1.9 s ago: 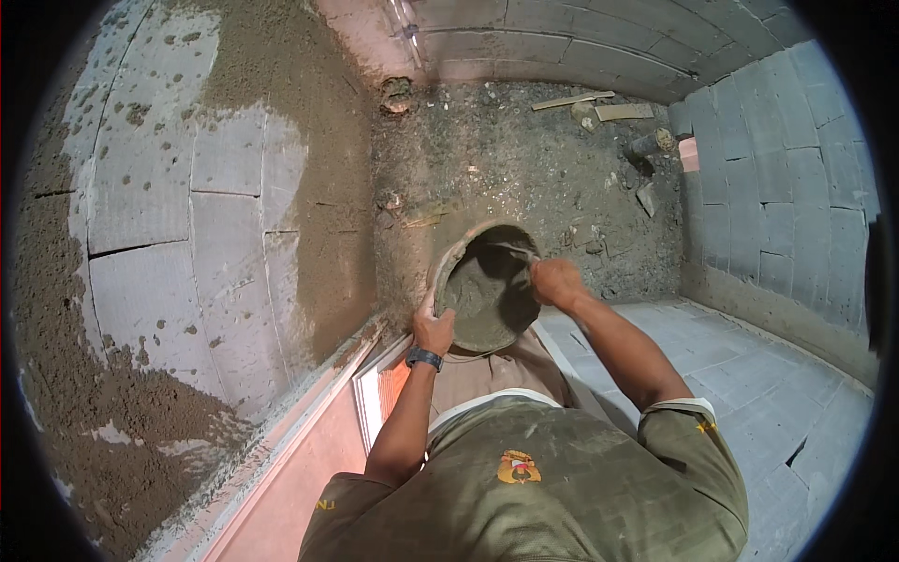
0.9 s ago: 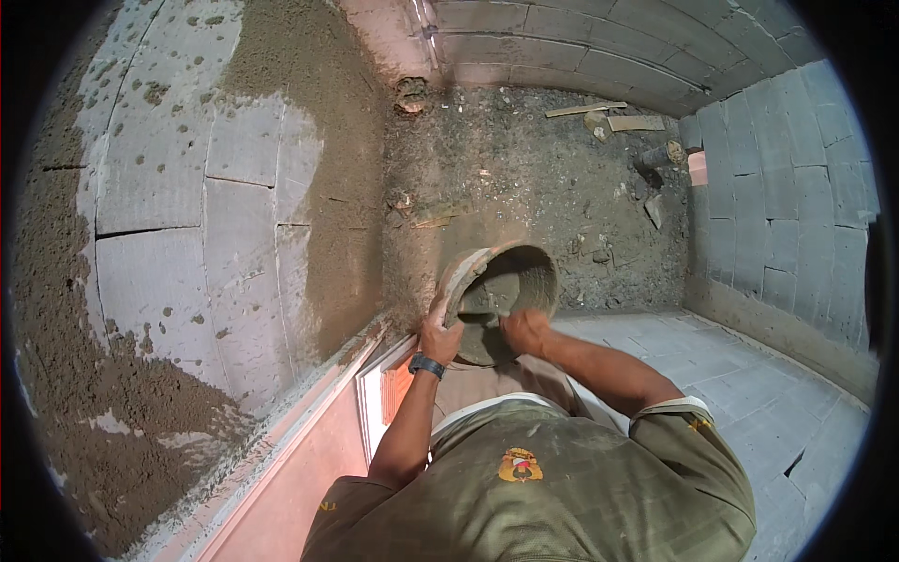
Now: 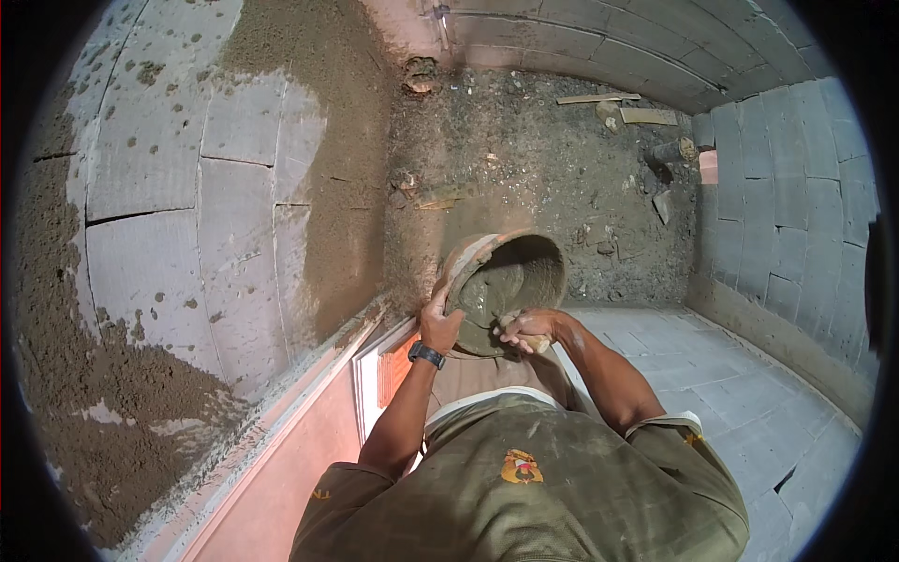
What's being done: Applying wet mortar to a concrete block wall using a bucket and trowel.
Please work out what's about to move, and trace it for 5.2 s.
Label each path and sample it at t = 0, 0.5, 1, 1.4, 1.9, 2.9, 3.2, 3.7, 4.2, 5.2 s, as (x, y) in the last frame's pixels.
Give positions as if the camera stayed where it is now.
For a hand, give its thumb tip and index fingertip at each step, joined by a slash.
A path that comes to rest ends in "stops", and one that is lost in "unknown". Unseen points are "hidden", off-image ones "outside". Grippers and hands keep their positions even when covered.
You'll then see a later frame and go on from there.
mortar bucket: (503, 292) (500, 279) (501, 284) (503, 288) (489, 270) (375, 330) (369, 359) (402, 390) (414, 416) (390, 442)
wooden-handled trowel: (501, 322) (525, 247) (527, 277) (508, 310) (530, 256) (424, 318) (401, 360) (442, 400) (538, 439) (451, 417)
left hand: (459, 312)/(454, 283) (453, 302)/(448, 273) (462, 304)/(457, 275) (463, 303)/(457, 276) (444, 296)/(434, 267) (343, 354)/(328, 328) (337, 376)/(324, 349) (364, 402)/(349, 375) (383, 439)/(369, 418) (361, 459)/(351, 442)
right hand: (503, 337)/(505, 337) (541, 278)/(542, 273) (545, 306)/(546, 302) (512, 337)/(515, 336) (547, 291)/(555, 286) (457, 353)/(451, 341) (435, 405)/(434, 393) (454, 444)/(456, 429) (503, 472)/(514, 439) (461, 447)/(465, 428)

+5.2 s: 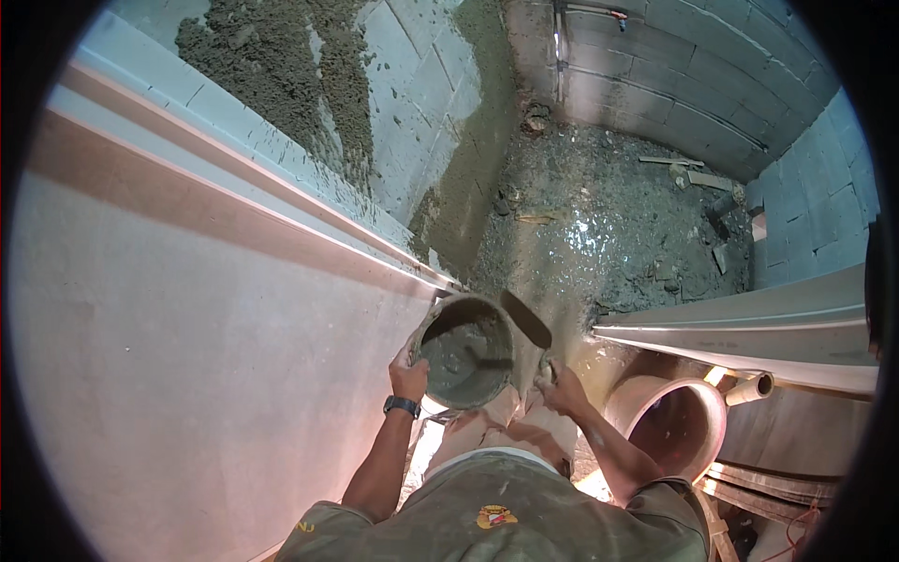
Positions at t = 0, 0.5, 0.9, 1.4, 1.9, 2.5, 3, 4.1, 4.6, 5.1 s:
mortar bucket: (464, 351) (463, 366) (450, 385) (465, 359) (485, 335) (492, 330) (453, 362) (481, 346) (453, 346) (445, 356)
wooden-handled trowel: (537, 337) (460, 295) (457, 266) (483, 259) (548, 332) (531, 325) (612, 289) (512, 352) (598, 301) (406, 337)
left hand: (422, 363)/(420, 340) (425, 380)/(421, 356) (415, 394)/(408, 371) (431, 374)/(425, 352) (450, 345)/(447, 319) (446, 345)/(443, 320) (412, 378)/(405, 356) (436, 353)/(438, 324) (407, 353)/(405, 333) (396, 363)/(395, 348)
right hand: (538, 378)/(546, 358) (472, 300)/(478, 304) (467, 282)/(476, 285) (512, 321)/(501, 296) (571, 377)/(576, 362) (545, 374)/(542, 363) (563, 318)/(578, 302) (520, 388)/(521, 385) (566, 346)/(573, 324) (442, 398)/(442, 362)

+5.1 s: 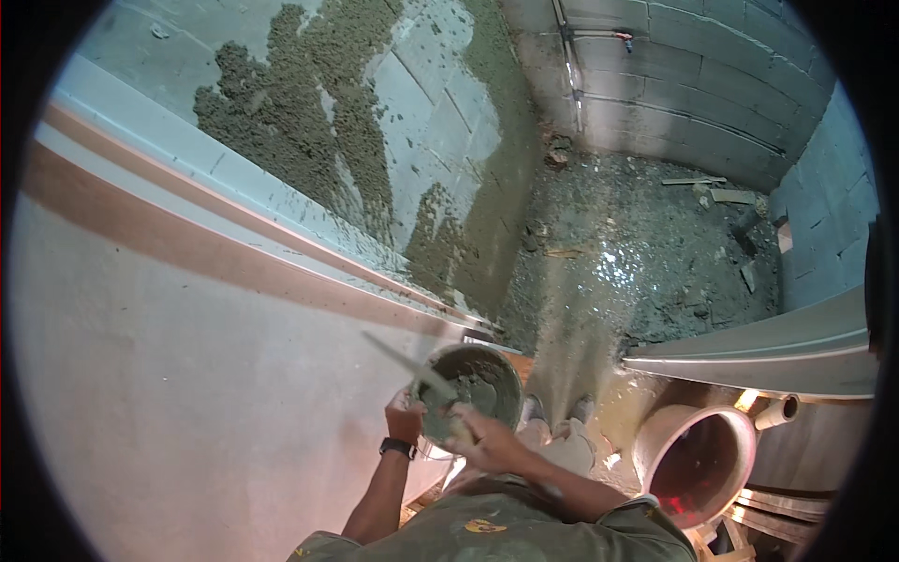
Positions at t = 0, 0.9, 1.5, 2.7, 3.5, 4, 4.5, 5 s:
mortar bucket: (468, 395) (520, 366) (475, 395) (511, 363) (462, 403) (502, 388) (492, 384) (470, 415)
wooden-handled trowel: (427, 378) (566, 366) (574, 258) (570, 359) (523, 369) (544, 391) (629, 307) (524, 280)
left hand: (420, 401)/(421, 387) (470, 369)/(471, 346) (439, 403)/(435, 380) (460, 372)/(459, 349) (418, 412)/(411, 391) (465, 401)/(462, 374) (448, 394)/(442, 372) (430, 427)/(420, 410)
right hand: (460, 435)/(461, 401) (570, 415)/(573, 413) (515, 322)/(529, 312) (580, 405)/(572, 393) (533, 414)/(542, 386) (552, 406)/(553, 407) (609, 375)/(606, 340) (546, 323)/(545, 294)

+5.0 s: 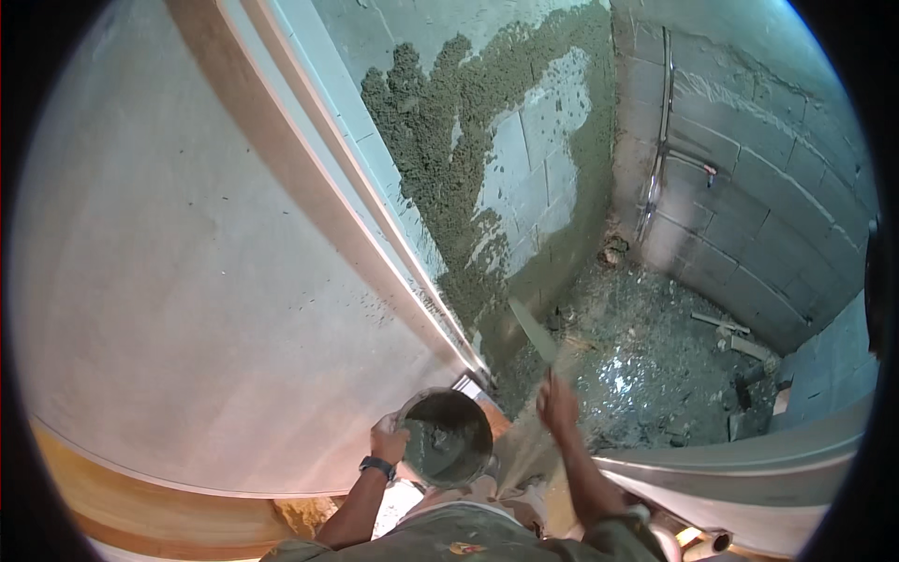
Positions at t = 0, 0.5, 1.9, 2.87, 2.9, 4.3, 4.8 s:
mortar bucket: (444, 437) (491, 426) (465, 411) (533, 390) (532, 389) (521, 386) (520, 388)
wooden-handled trowel: (541, 346) (560, 436) (505, 332) (550, 413) (552, 409) (534, 423) (581, 383)
left hand: (406, 432)/(404, 414) (460, 419)/(463, 395) (434, 398)/(437, 384) (491, 380)/(500, 360) (492, 379)/(499, 360) (491, 397)/(508, 378) (482, 373)/(486, 354)
right hand: (543, 388)/(553, 364) (566, 479)/(576, 462) (497, 374)/(512, 358) (544, 448)/(540, 447) (549, 447)/(543, 446) (536, 434)/(540, 436) (575, 419)/(569, 410)

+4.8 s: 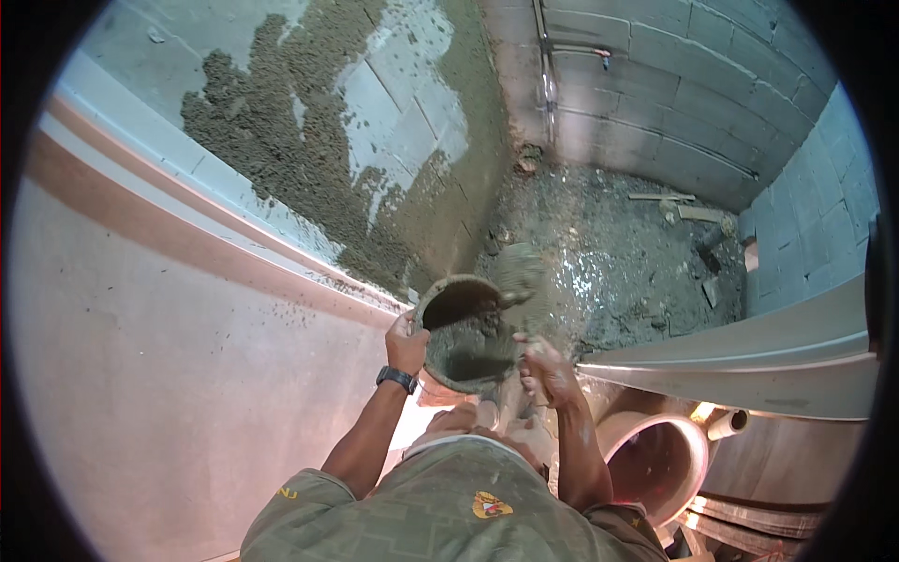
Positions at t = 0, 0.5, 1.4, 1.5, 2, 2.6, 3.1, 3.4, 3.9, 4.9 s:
mortar bucket: (466, 333) (425, 362) (461, 339) (459, 350) (431, 376) (438, 357) (450, 364) (453, 358) (462, 340) (448, 353)
wooden-handled trowel: (523, 309) (467, 215) (555, 285) (535, 286) (429, 203) (415, 197) (427, 196) (481, 220) (530, 336) (628, 262)
left hand: (422, 333)/(419, 312) (386, 363)/(382, 345) (408, 347)/(406, 326) (415, 357)/(412, 339) (400, 385)/(395, 365) (409, 361)/(408, 334) (423, 362)/(422, 340) (420, 358)/(419, 333) (432, 338)/(435, 314) (412, 358)/(407, 338)
right hand: (530, 348)/(521, 339) (465, 268)/(471, 259) (543, 326)/(540, 321) (519, 303)/(521, 301) (429, 206)/(426, 217) (424, 205)/(420, 213) (421, 211)/(417, 222) (470, 245)/(474, 244) (543, 370)/(552, 364) (584, 309)/(595, 288)

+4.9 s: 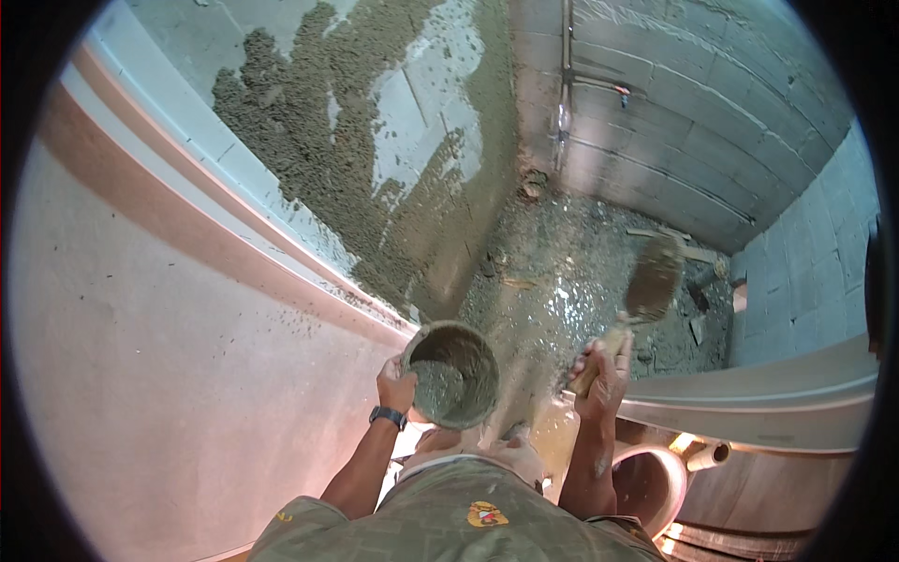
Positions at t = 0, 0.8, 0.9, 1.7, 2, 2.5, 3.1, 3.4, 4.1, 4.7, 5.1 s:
mortar bucket: (449, 374) (446, 365) (455, 362) (498, 342) (472, 336) (430, 369) (452, 354) (474, 335) (479, 341) (441, 363) (432, 367)
wooden-handled trowel: (638, 303) (509, 375) (511, 358) (503, 376) (519, 343) (609, 257) (518, 366) (514, 334) (487, 372) (673, 280) (440, 292)
left hand: (414, 376)/(409, 356) (421, 365)/(420, 340) (429, 362)/(431, 336) (444, 348)/(443, 320) (427, 339)/(424, 320) (395, 369)/(391, 352) (415, 353)/(412, 329) (440, 342)/(445, 311) (433, 346)/(432, 317) (402, 363)/(396, 345) (395, 367)/(387, 350)
right hand: (594, 345)/(604, 325) (536, 410)/(536, 401) (530, 397)/(532, 389) (521, 403)/(504, 405) (529, 375)/(513, 368) (537, 252)/(553, 249) (526, 413)/(533, 392) (518, 371)/(525, 364) (522, 390)/(498, 391) (630, 295)/(640, 283) (444, 361)/(457, 332)

